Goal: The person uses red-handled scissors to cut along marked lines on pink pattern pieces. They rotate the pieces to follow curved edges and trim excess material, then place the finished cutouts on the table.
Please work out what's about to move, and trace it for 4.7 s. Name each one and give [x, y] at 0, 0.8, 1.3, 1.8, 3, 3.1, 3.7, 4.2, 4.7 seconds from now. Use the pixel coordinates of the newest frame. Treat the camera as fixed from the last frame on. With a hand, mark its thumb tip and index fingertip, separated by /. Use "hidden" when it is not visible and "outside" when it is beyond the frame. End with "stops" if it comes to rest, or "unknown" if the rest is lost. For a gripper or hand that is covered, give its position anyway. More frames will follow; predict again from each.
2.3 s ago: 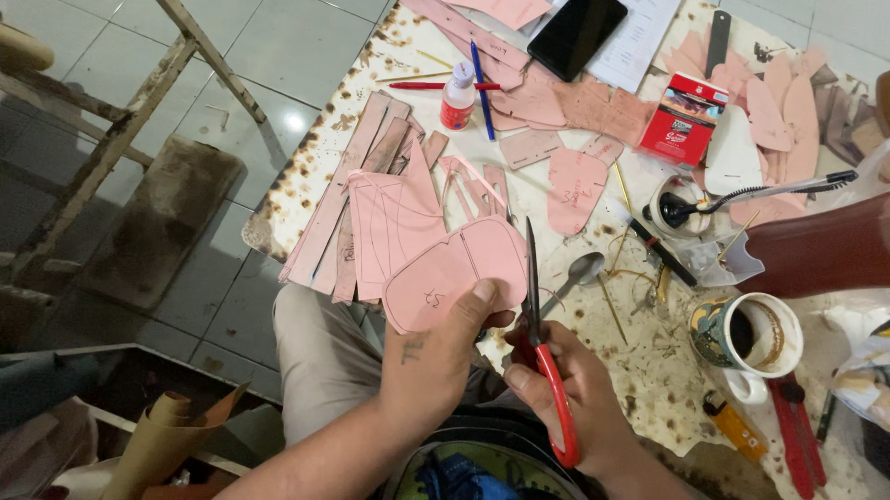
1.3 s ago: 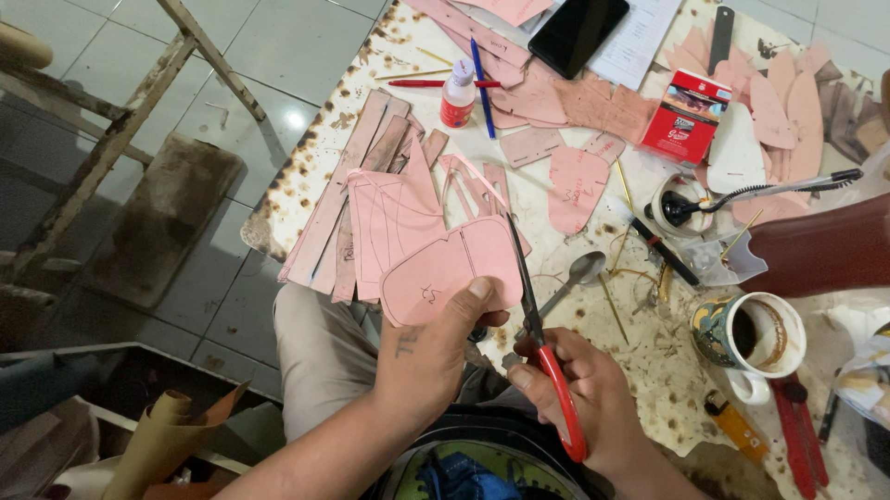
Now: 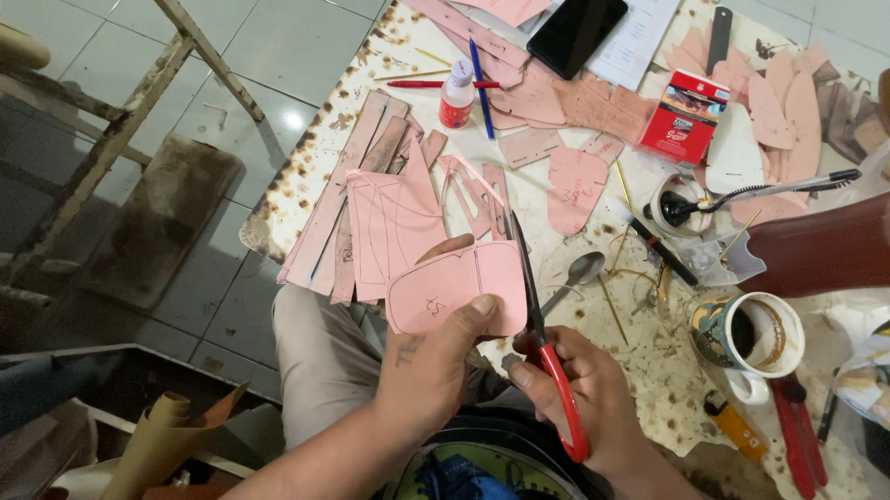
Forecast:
left hand: [481, 301]/[468, 247] [486, 317]/[487, 264] [485, 318]/[489, 266] [483, 319]/[489, 268] [492, 303]/[502, 296] [494, 305]/[505, 300] [492, 307]/[506, 291] [490, 308]/[505, 291] [491, 311]/[502, 310]
right hand: [521, 370]/[520, 353] [526, 366]/[519, 341] [533, 372]/[533, 353] [534, 375]/[528, 353] [522, 377]/[516, 345] [523, 378]/[516, 338] [527, 381]/[519, 345] [535, 387]/[529, 357] [537, 394]/[539, 362]

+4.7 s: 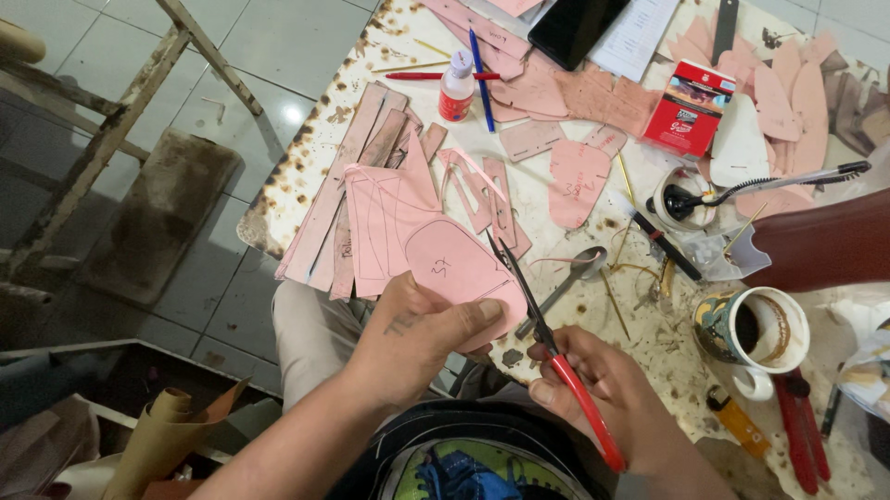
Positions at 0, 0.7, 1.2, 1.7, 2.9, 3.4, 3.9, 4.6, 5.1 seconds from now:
rounded pink pattern piece marked 52: [463, 275] [463, 274] [465, 276] [486, 304] [496, 328] [499, 333] [494, 336] [492, 354] [483, 363]
left hand: [492, 307]/[502, 306] [490, 311]/[503, 311] [492, 316]/[501, 312] [484, 292]/[490, 294] [486, 292]/[500, 299] [488, 296]/[505, 296] [480, 284]/[497, 285] [493, 301]/[508, 307] [496, 308]/[511, 314]

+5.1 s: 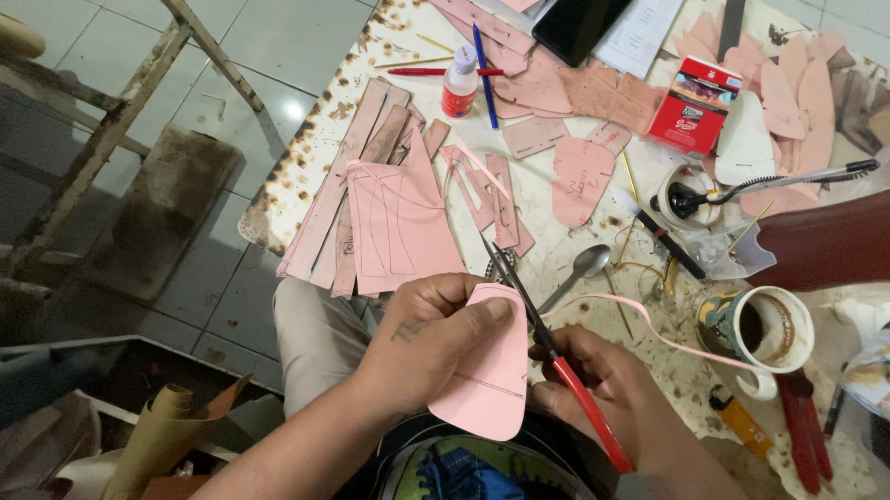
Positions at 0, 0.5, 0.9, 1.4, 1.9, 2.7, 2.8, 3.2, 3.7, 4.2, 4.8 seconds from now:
red-handled scissors: [553, 354] [554, 357] [550, 361] [553, 366] [564, 337] [541, 329] stops
rounded pink pattern piece marked 52: [485, 361] [481, 366] [473, 373] [466, 374] [498, 335] [466, 277] [464, 278] [462, 283] [459, 280] [467, 286] [465, 278]
left hand: [499, 305]/[513, 312] [503, 313]/[502, 332] [504, 326]/[487, 349] [505, 328]/[492, 346] [474, 279]/[486, 219] [467, 292]/[493, 283] [467, 292]/[495, 283] [466, 297]/[498, 298] [459, 292]/[489, 290] [470, 296]/[504, 294] [493, 311]/[509, 294]
right hand: [541, 391]/[535, 352] [540, 395]/[539, 356] [540, 401]/[531, 344] [539, 404]/[538, 358] [543, 376]/[525, 339] [527, 358]/[510, 322] [524, 357]/[505, 317] [531, 360]/[511, 328] [539, 364]/[520, 339] [534, 356]/[524, 339] [536, 360]/[516, 334]

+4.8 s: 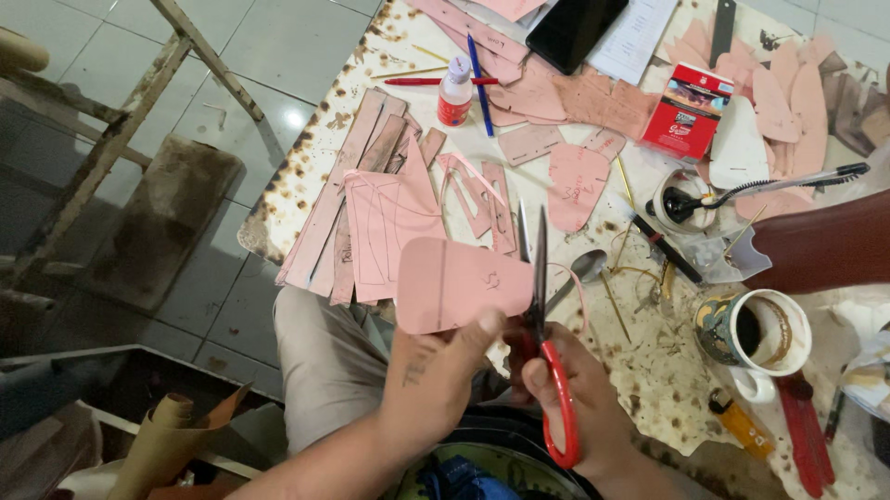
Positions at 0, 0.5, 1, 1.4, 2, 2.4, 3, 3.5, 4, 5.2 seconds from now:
red-handled scissors: [541, 336] [537, 342] [541, 341] [543, 344] [549, 349] [551, 351] [552, 354] [561, 346] [602, 310] [534, 351]
rounded pink pattern piece marked 52: [462, 285] [455, 287] [457, 284] [457, 285] [456, 281] [456, 280] [454, 281] [462, 282] [506, 317] [523, 254]
left hand: [490, 317]/[506, 300] [479, 305]/[495, 306] [480, 303]/[494, 300] [482, 307]/[495, 307] [482, 309]/[491, 309] [481, 308]/[490, 305] [482, 308]/[490, 313] [487, 309]/[498, 297] [483, 305]/[508, 304] [475, 276]/[487, 269]
right hand: [535, 366]/[515, 339] [528, 367]/[510, 338] [530, 367]/[514, 345] [535, 368]/[522, 349] [550, 379]/[536, 357] [547, 384]/[542, 362] [550, 386]/[547, 367] [558, 369]/[539, 351] [557, 360]/[545, 327] [526, 383]/[522, 381]

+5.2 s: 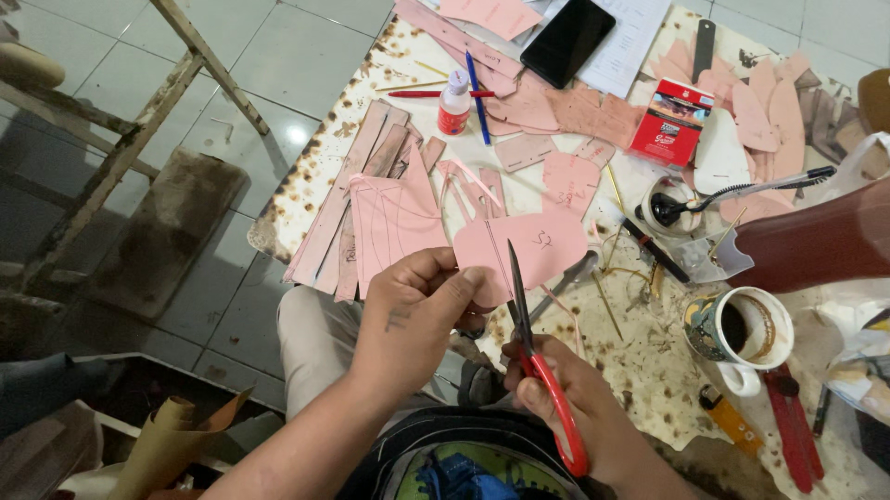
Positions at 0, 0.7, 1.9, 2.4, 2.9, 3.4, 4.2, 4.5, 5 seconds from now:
left hand: [473, 275]/[484, 269] [473, 275]/[483, 274] [470, 272]/[483, 271] [470, 272]/[481, 268] [468, 274]/[475, 276] [467, 275]/[477, 277] [460, 265]/[455, 234] [471, 278]/[464, 252] [468, 286]/[454, 270]
right hand: [523, 380]/[518, 380] [523, 378]/[526, 385] [527, 367]/[527, 380] [531, 370]/[519, 377] [527, 371]/[520, 372] [524, 367]/[526, 378] [526, 375]/[517, 373] [538, 369]/[519, 368] [574, 367]/[509, 368]

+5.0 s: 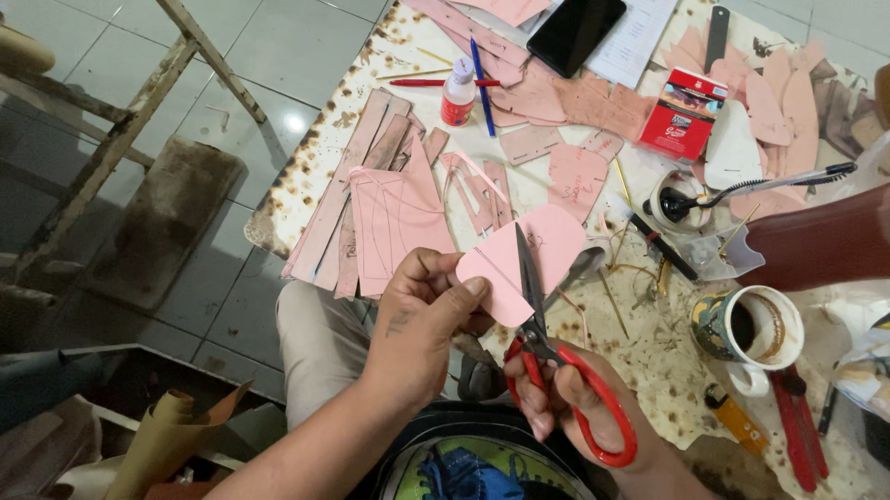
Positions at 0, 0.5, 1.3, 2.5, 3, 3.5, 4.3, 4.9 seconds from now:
red-handled scissors: [540, 344] [545, 351] [551, 350] [648, 325] [611, 319] [574, 329] [536, 362] [536, 357]
rounded pink pattern piece marked 52: [521, 261] [509, 272] [507, 280] [527, 338] [527, 383] [510, 288] [504, 272] [508, 279]
left hand: [471, 283]/[457, 266] [483, 298]/[472, 295] [497, 324]/[475, 327] [504, 337]/[500, 320] [497, 358]/[491, 352] [482, 306]/[480, 294] [474, 290]/[458, 265] [482, 298]/[465, 274]
right hand: [580, 367]/[512, 365] [563, 366]/[514, 367] [584, 368]/[525, 366] [579, 369]/[582, 323] [571, 389]/[552, 373] [553, 378]/[528, 342] [529, 391]/[537, 347] [527, 383]/[527, 351]

